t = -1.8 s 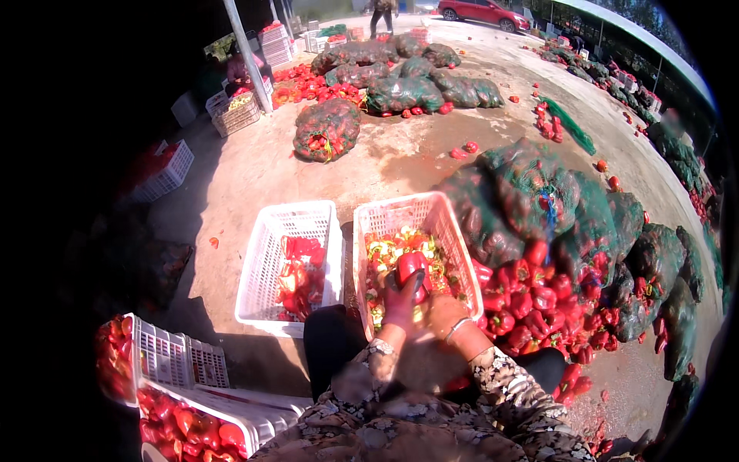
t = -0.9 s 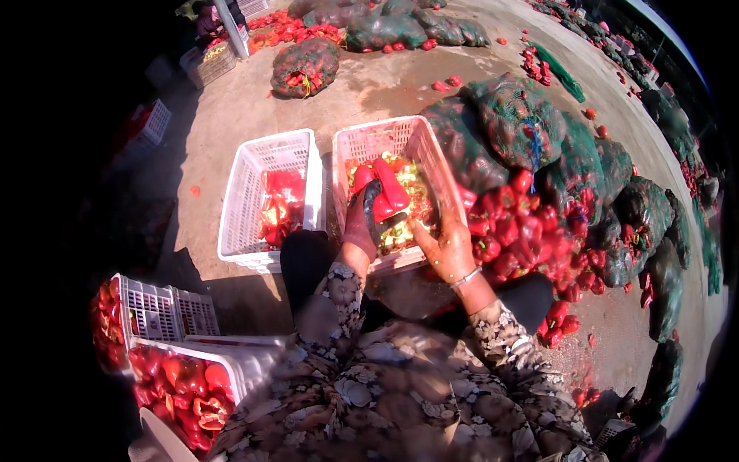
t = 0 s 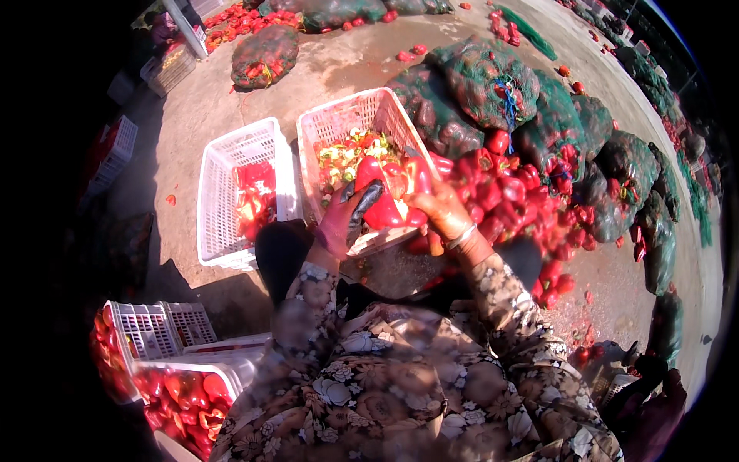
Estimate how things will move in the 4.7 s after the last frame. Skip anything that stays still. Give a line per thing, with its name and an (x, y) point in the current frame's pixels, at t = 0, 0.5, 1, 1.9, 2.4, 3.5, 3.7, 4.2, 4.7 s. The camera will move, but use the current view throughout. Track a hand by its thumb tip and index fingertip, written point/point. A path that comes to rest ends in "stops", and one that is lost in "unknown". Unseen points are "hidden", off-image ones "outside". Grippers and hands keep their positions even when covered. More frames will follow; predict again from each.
curved knife: hidden hidden hidden (441, 176) (445, 167) (433, 151) (435, 153) (457, 175) (496, 167)
red bell pepper: (393, 192) (406, 172) (402, 177) (402, 193) (398, 189) (403, 173) (402, 174) (359, 197) (261, 169)
left hand: (381, 230)/(373, 181) (395, 193)/(374, 179) (371, 191)/(369, 175) (395, 193)/(390, 184) (398, 201)/(393, 184) (398, 175)/(396, 164) (396, 174)/(393, 165) (352, 186)/(358, 178) (255, 157)/(258, 161)
right hand: (409, 194)/(406, 170) (410, 181)/(413, 168) (419, 185)/(416, 179) (416, 197)/(428, 176) (418, 188)/(425, 177) (420, 180)/(422, 160) (421, 180)/(423, 164) (439, 199)/(441, 190) (481, 181)/(486, 179)

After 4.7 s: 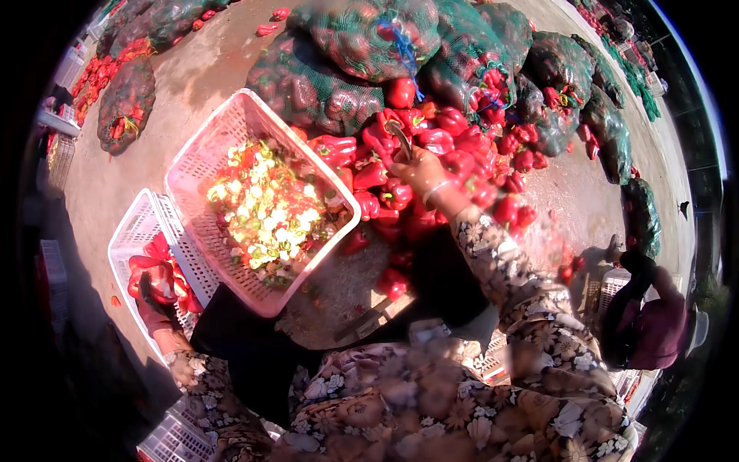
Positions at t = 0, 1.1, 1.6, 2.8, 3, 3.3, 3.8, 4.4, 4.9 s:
curved knife: (403, 141) (305, 126) (224, 193) (222, 202) (222, 205) (227, 199) (223, 192) (221, 195) (238, 194)
red bell pepper: (382, 136) (298, 165) (210, 205) (211, 213) (222, 217) (229, 216) (212, 209) (214, 203) (221, 201)
left hand: (144, 273)/(150, 269) (280, 181)/(271, 159) (215, 220)/(213, 204) (199, 219)/(198, 202) (209, 220)/(212, 204) (219, 212)/(228, 202) (210, 199)/(213, 185) (214, 210)/(207, 192) (209, 213)/(211, 199)
right hand: (389, 166)/(395, 161) (306, 162)/(299, 143) (237, 218)/(212, 192) (235, 235)/(222, 214) (237, 242)/(209, 217) (236, 240)/(213, 207) (224, 232)/(216, 215) (218, 222)/(220, 218) (230, 222)/(234, 220)

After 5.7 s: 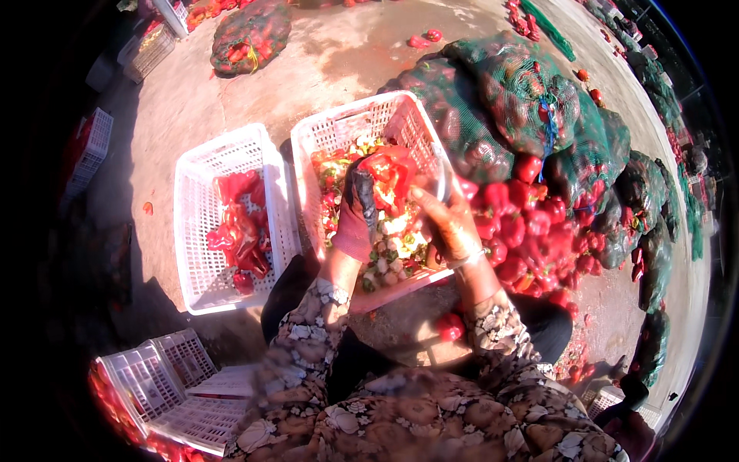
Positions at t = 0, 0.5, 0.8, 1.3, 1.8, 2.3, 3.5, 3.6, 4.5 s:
curved knife: (440, 188) (457, 175) (429, 178) (526, 199) (534, 185) (532, 189) (405, 240) (419, 255) (435, 172)
red bell pepper: (389, 179) (426, 187) (405, 189) hidden hidden hidden hidden hidden hidden
red bell pepper: hidden hidden hidden (495, 198) (495, 198) (502, 198) (366, 172) (349, 161) (401, 190)
left hand: (373, 169)/(380, 156) (420, 203)/(407, 175) (399, 201)/(392, 183) (210, 196)/(190, 194) (343, 177)/(335, 162) (413, 199)/(408, 183) (331, 163)/(338, 149) (315, 155)/(332, 148) (382, 193)/(381, 195)
right hand: (416, 195)/(428, 170) (429, 190)/(441, 176) (408, 201)/(418, 184) (511, 210)/(517, 206) (521, 198)/(524, 190) (523, 199)/(523, 202) (408, 256)/(415, 256) (423, 268)/(427, 266) (421, 197)/(425, 187)

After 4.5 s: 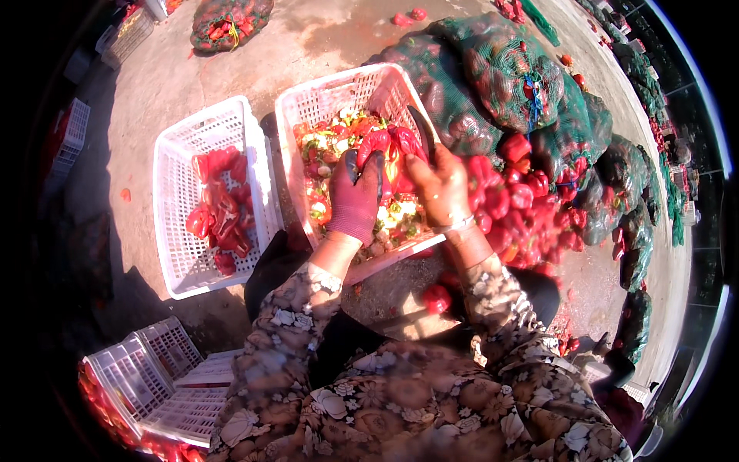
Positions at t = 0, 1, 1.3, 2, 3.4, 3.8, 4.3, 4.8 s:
curved knife: (426, 136) (447, 145) (455, 153) (446, 168) (475, 162) (460, 163) (460, 163) (419, 143)
red bell pepper: (390, 156) (410, 165) (415, 166) (400, 189) (436, 190) (422, 190) (421, 179) (402, 187)
left hand: (374, 155)/(372, 157) (369, 159)/(375, 147) (401, 165)/(382, 139) (417, 190)/(415, 175) (368, 175)/(366, 160) (434, 236)/(438, 203) (429, 211)/(426, 195) (392, 192)/(370, 138)
right hand: (413, 160)/(416, 152) (434, 170)/(437, 149) (442, 171)/(439, 159) (428, 185)/(428, 172) (462, 186)/(453, 169) (447, 183)/(438, 170) (439, 177)/(437, 169) (420, 165)/(404, 156)

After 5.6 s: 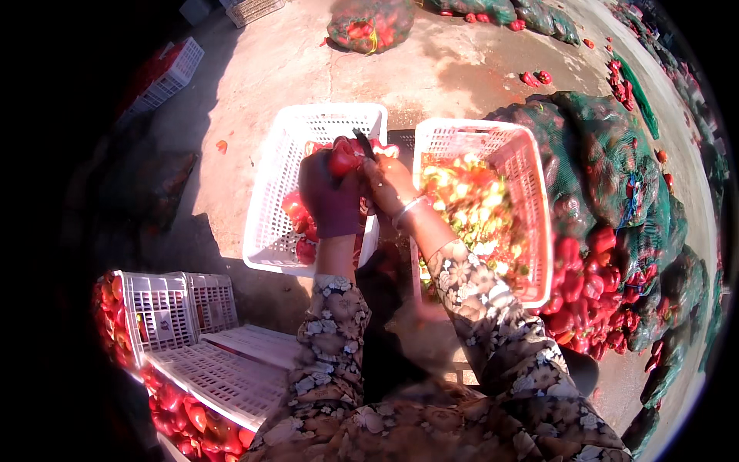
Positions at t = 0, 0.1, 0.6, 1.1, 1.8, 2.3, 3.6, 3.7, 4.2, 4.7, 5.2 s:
curved knife: (366, 148) (322, 193) (352, 209) hidden hidden (606, 172) (469, 180) (468, 200) (524, 190) (522, 162) (557, 174)
red bell pepper: (352, 156) (316, 166) (286, 193) hidden hidden hidden hidden hidden hidden hidden hidden
red bell pepper: hidden hidden hidden (561, 253) (570, 246) (524, 201) (452, 164) (444, 161) (448, 165) (475, 193) (509, 191)
left hand: (352, 168)/(336, 160) (305, 168)/(288, 166) (278, 155)/(268, 152) (355, 146)/(349, 134) (524, 236)/(539, 199) (534, 227)/(519, 181) (449, 171)/(434, 154) (438, 161)/(426, 150) (435, 162)/(424, 152) (450, 201)/(446, 171) (478, 202)/(470, 175)
right hand: (355, 163)/(361, 178) (319, 195)/(325, 196) (352, 224)/(355, 228) (560, 265)/(567, 262) (579, 254)/(570, 257) (596, 181)/(582, 185) (481, 202)/(489, 213) (474, 217)/(480, 226) (498, 222)/(520, 209) (504, 197)/(498, 193) (527, 196)/(528, 190)

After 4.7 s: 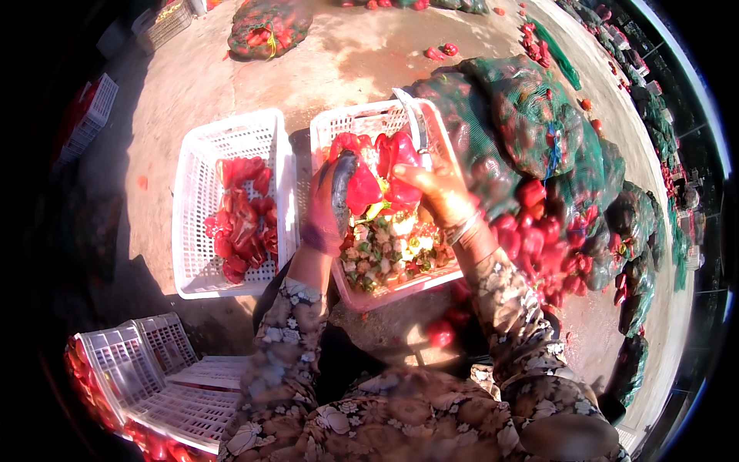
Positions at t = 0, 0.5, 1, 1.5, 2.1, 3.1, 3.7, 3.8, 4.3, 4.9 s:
curved knife: (418, 129) (460, 133) (454, 131) (404, 131) (399, 155) (431, 181) (466, 158) (439, 161) (257, 168) (257, 223)
red bell pepper: (374, 171) (410, 161) (402, 164) (394, 175) (409, 197) (407, 203) (424, 173) (395, 177) (244, 178) hidden
left hand: (351, 184)/(342, 155) (378, 179)/(368, 154) (367, 175)/(366, 160) (401, 216)/(389, 178) (413, 227)/(411, 210) (409, 214)/(414, 203) (393, 184)/(391, 176) (384, 178)/(381, 170) (241, 183)/(231, 186) (186, 198)/(157, 200)
right hand: (402, 169)/(399, 165) (429, 163)/(432, 156) (431, 156)/(430, 148) (395, 167)/(394, 162) (402, 186)/(397, 185) (414, 225)/(424, 198) (441, 191)/(445, 170) (415, 189)/(420, 165) (265, 194)/(278, 191) (268, 244)/(275, 239)

